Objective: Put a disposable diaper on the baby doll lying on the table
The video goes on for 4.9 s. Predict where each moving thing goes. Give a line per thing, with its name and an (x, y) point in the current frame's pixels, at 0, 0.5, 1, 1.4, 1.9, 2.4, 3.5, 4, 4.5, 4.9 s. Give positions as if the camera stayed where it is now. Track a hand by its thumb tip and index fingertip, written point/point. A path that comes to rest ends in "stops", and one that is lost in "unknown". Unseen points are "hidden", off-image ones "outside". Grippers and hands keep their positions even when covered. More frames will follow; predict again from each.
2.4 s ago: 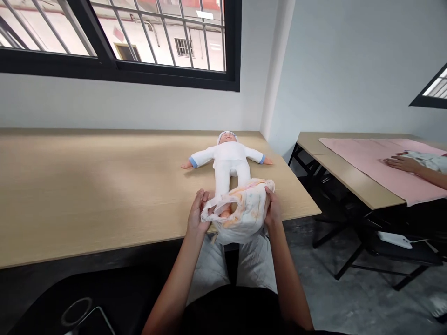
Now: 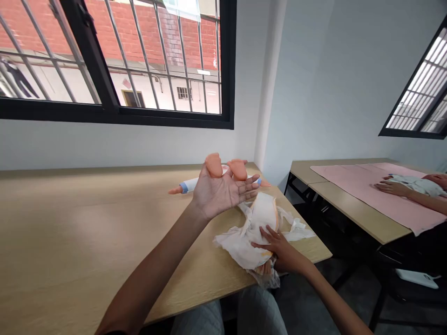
baby doll in white outfit: (225, 173) (218, 169) (217, 169) (231, 183) (231, 189) (227, 185) (232, 192) stops
white disposable diaper: (257, 237) (229, 238) (224, 230) (229, 239) (227, 227) (227, 236) (228, 224) stops
left hand: (225, 163)/(249, 165) (216, 152)/(245, 158) (212, 153)/(240, 161) (234, 183)/(250, 192) (229, 208)/(247, 232) (213, 186)/(227, 204) (223, 233)/(240, 259) (224, 245)/(251, 246) (213, 232)/(247, 232) (212, 234)/(241, 241)
right hand: (275, 263)/(252, 245) (253, 252)/(231, 228) (245, 207)/(238, 202) (258, 193)/(256, 193) (256, 195)/(252, 197) (235, 217)/(235, 208) (245, 211)/(242, 208) (243, 210)/(240, 207) (246, 206)/(246, 212) (248, 203)/(247, 207)

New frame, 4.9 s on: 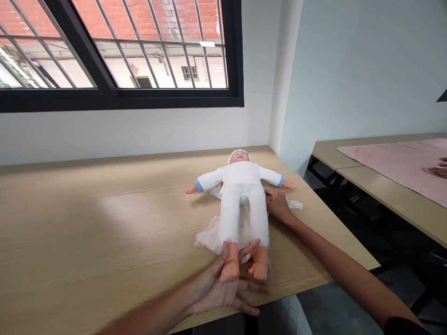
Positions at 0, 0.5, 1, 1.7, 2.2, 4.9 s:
white disposable diaper: (244, 221) (243, 230) (243, 230) (243, 230) (243, 230) (248, 191)
left hand: (223, 241)/(260, 247) (234, 222)/(225, 204) (239, 211)/(231, 187) (229, 214)/(229, 189) (226, 221)/(231, 195) (235, 181)/(236, 190)
right hand: (264, 194)/(263, 199) (254, 201)/(255, 206) (252, 200)/(260, 186) (253, 205)/(264, 186) (257, 215)/(262, 186) (263, 179)/(262, 184)

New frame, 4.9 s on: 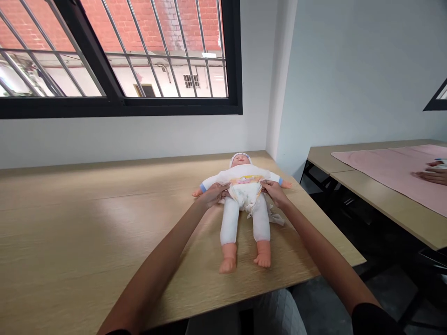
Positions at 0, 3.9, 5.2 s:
left hand: (233, 183)/(234, 191) (217, 177)/(217, 174) (266, 197)/(265, 193)
right hand: (259, 182)/(259, 187) (272, 192)/(275, 189) (270, 190)/(271, 187)

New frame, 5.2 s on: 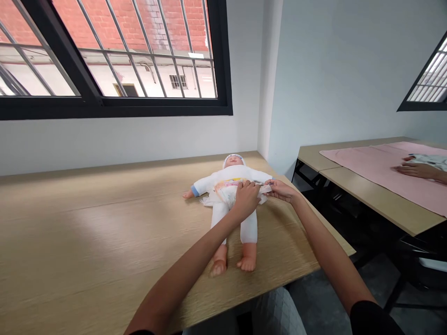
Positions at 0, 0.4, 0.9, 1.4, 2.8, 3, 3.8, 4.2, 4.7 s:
left hand: (259, 196)/(258, 193) (252, 192)/(254, 195) (253, 191)/(254, 191) (256, 186)/(257, 186) (262, 197)/(255, 196) (258, 195)/(258, 188) (252, 195)/(255, 188) (253, 190)/(254, 187) (252, 188)/(256, 184)

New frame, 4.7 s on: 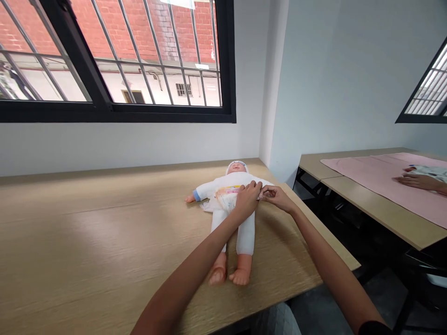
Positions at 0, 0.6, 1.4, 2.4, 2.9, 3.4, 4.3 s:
left hand: (255, 196)/(259, 192) (264, 205)/(257, 204) (264, 217)/(259, 201) (267, 225)/(260, 220) (270, 226)/(261, 221) (255, 208)/(253, 195) (248, 206)/(248, 196)
right hand: (260, 199)/(261, 198) (265, 194)/(265, 192) (265, 191)/(266, 189) (250, 194)/(252, 194) (245, 193)/(247, 192) (263, 181)/(261, 184) (260, 193)/(260, 196)

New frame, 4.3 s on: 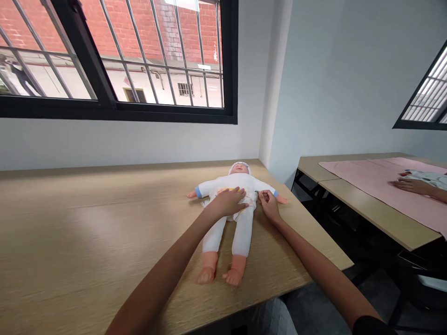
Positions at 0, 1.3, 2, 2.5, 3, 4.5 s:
left hand: (247, 205)/(247, 196) (280, 262)/(292, 245) (295, 268)/(300, 276) (204, 200)/(204, 199) (209, 210)/(211, 207) (198, 193)/(203, 189)

